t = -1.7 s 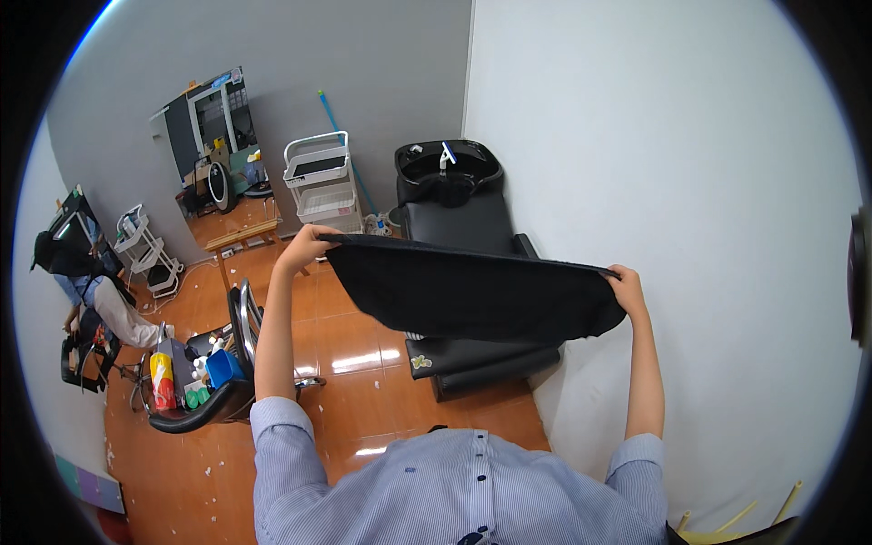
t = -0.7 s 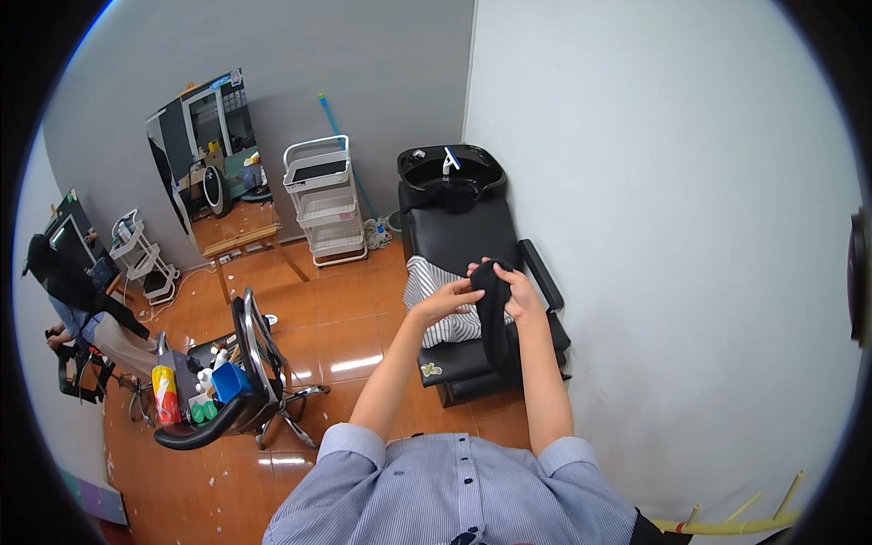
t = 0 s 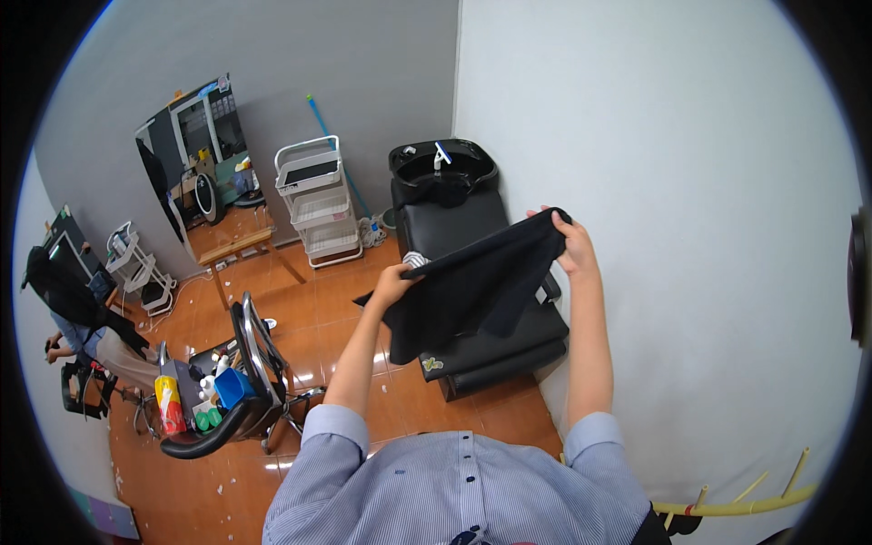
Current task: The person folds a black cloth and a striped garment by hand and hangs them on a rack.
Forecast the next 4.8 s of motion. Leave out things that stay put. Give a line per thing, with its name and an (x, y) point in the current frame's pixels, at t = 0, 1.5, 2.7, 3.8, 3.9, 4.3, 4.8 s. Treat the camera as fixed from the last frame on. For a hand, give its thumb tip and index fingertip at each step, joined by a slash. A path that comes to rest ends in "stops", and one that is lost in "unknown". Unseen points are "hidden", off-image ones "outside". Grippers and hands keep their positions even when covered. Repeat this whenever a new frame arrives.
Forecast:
black towel: (474, 283) (460, 263) (467, 277) (464, 255) (464, 255) (454, 263) (452, 289)
left hand: (423, 277)/(417, 274) (406, 229)/(411, 224) (448, 269)/(449, 246) (374, 222)/(363, 216) (377, 223)/(365, 213) (370, 211)/(375, 199) (397, 254)/(398, 251)
right hand: (553, 213)/(540, 211) (519, 219)/(511, 216) (490, 227)/(479, 233) (540, 224)/(532, 225) (547, 219)/(536, 220) (550, 201)/(537, 201) (508, 244)/(495, 241)

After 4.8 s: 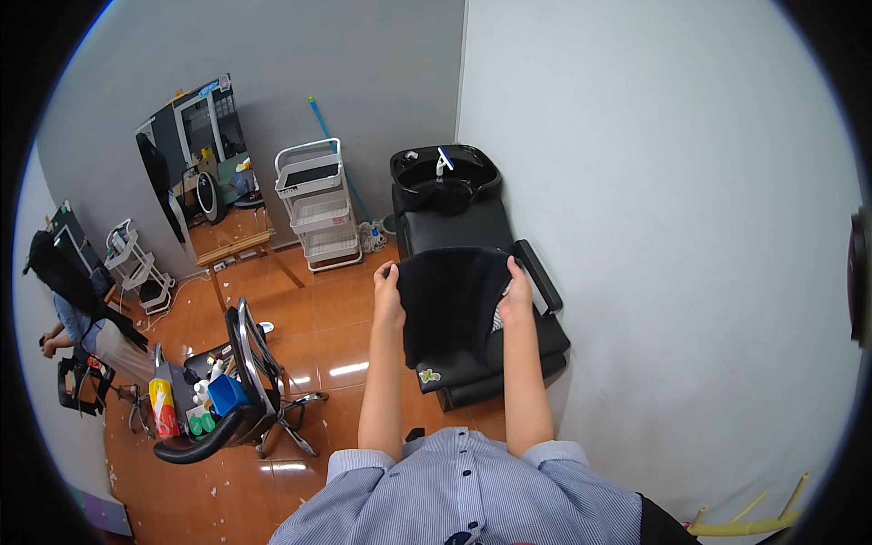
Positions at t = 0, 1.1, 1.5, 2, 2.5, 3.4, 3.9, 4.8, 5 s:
black towel: (450, 302) (475, 294) (520, 338) (610, 438) (644, 541) outside (651, 538) (637, 527) (648, 543)
left hand: (393, 266)/(395, 262) (442, 321)/(460, 321) (462, 349)/(479, 352) (555, 405)/(556, 412) (601, 513)/(585, 517) (635, 530)/(638, 525) (652, 499)/(652, 495) (611, 507)/(608, 498) (611, 525)/(612, 513)
right hand: (509, 257)/(496, 254) (513, 289)/(485, 274) (577, 354)/(564, 330) (654, 466)/(655, 443) outside outside outside (648, 542)/(649, 543) outside

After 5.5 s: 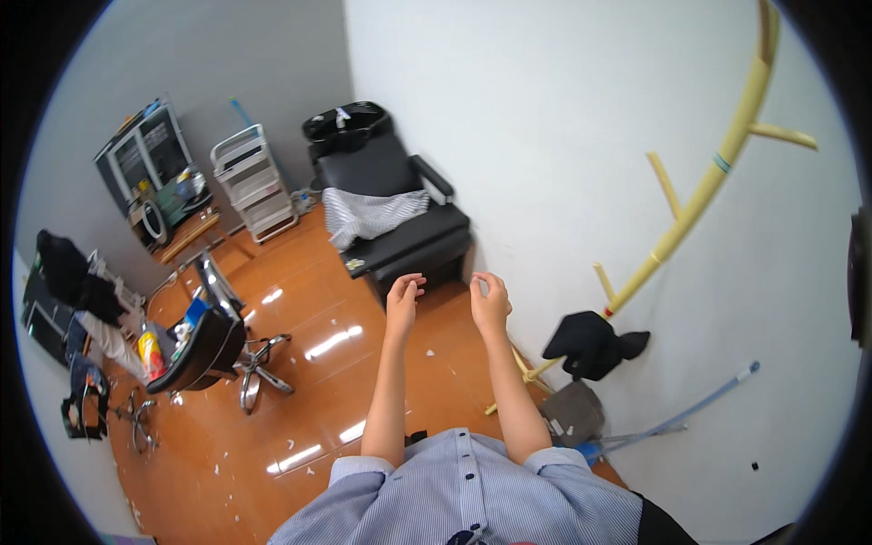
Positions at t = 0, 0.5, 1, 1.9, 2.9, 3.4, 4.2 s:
striped salon cape: (368, 215) (368, 215) (368, 215) (364, 216) (345, 212) (350, 236) (414, 288)
left hand: (412, 282)/(419, 276) (284, 281)/(289, 277) (294, 278)/(299, 276) (347, 256)/(344, 258) (330, 258)/(327, 242) (334, 268)/(335, 258) (423, 215)/(424, 216)
right hand: (475, 279)/(475, 276) (360, 256)/(361, 257) (356, 241)/(358, 244) (350, 249)/(350, 241) (334, 241)/(334, 241) (394, 188)/(384, 186) (446, 172)/(442, 178)

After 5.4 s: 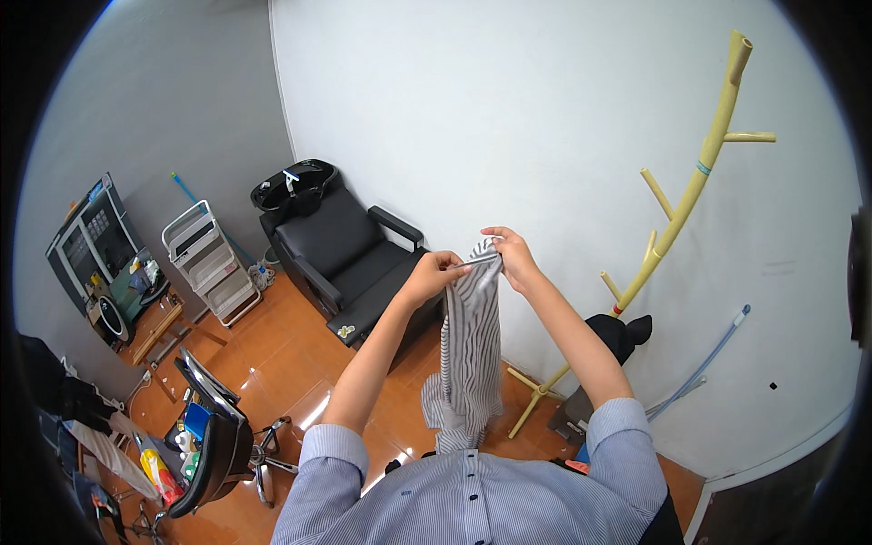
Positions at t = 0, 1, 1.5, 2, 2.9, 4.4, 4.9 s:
striped salon cape: (470, 347) (440, 324) (421, 347) (388, 324) (404, 291) (503, 297) (510, 359)
left hand: (470, 269)/(461, 270) (315, 232)/(315, 228) (377, 242)/(379, 223) (316, 254)/(316, 244) (301, 262)/(296, 258) (475, 184)/(474, 184) (510, 261)/(515, 256)
right hand: (490, 235)/(482, 235) (582, 269)/(582, 259) (463, 262)/(463, 235) (418, 238)/(418, 229) (566, 207)/(563, 207) (620, 294)/(625, 301) (567, 264)/(562, 272)

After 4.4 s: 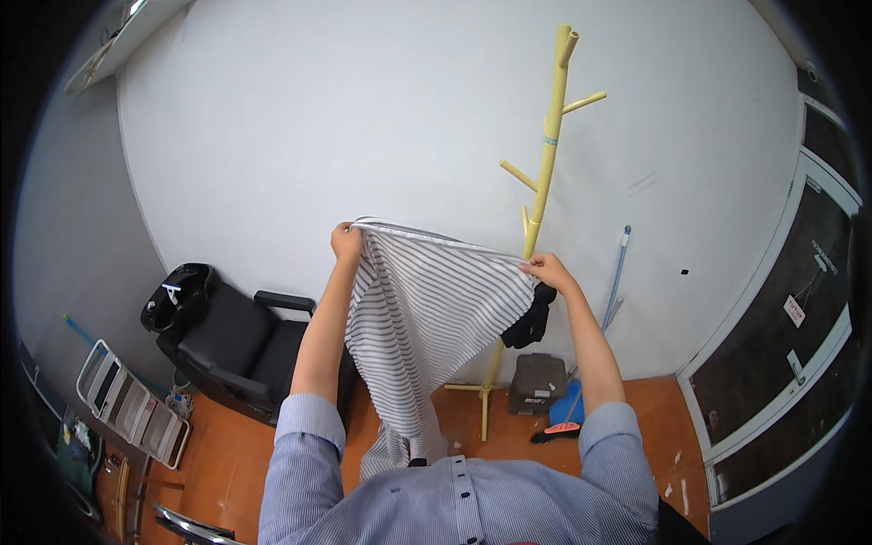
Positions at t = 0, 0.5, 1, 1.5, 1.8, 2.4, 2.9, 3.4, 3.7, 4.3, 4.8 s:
striped salon cape: (422, 316) (454, 364) (465, 390) (478, 378) (493, 369) (493, 355) (474, 326) (459, 343) (440, 350) (463, 273) (464, 280)
left hand: (357, 230)/(355, 230) (411, 285)/(414, 279) (438, 301)/(442, 294) (489, 319)/(482, 305) (492, 308)/(492, 305) (495, 300)/(490, 288) (391, 309)/(386, 301) (316, 309)/(316, 311) (323, 265)/(331, 269) (319, 157)/(323, 154) (303, 171)/(311, 174)
right hand: (518, 267)/(524, 270) (464, 263)/(462, 272) (447, 314)/(448, 304) (495, 310)/(492, 304) (523, 303)/(521, 296) (527, 267)/(524, 261) (561, 217)/(557, 210) (622, 258)/(626, 256) (617, 302)/(617, 299) (686, 196)/(689, 191) (663, 201)/(663, 197)

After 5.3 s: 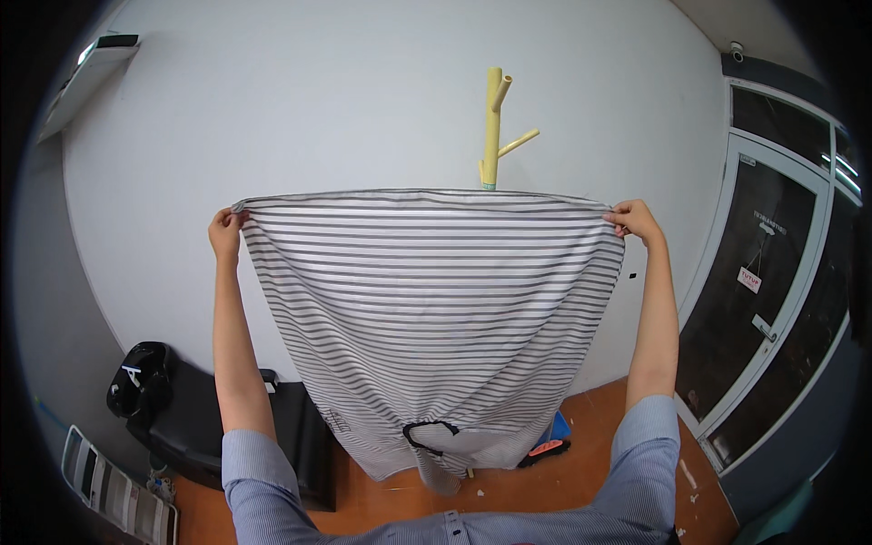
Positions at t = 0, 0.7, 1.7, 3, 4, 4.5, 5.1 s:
striped salon cape: (431, 320) (439, 312) (432, 332) (432, 436) (428, 442) (430, 445) (430, 436)
left hand: (240, 209)/(240, 205) (233, 213)/(235, 213) (250, 244)/(253, 244) (418, 380)/(419, 385) (420, 388)/(424, 391) (418, 390)/(423, 389) (405, 388)/(402, 381)
right hand: (610, 208)/(614, 213) (632, 196)/(634, 199) (603, 230)/(601, 232) (432, 375)/(440, 374) (423, 383)/(428, 380) (427, 399)/(425, 383) (442, 381)/(441, 373)

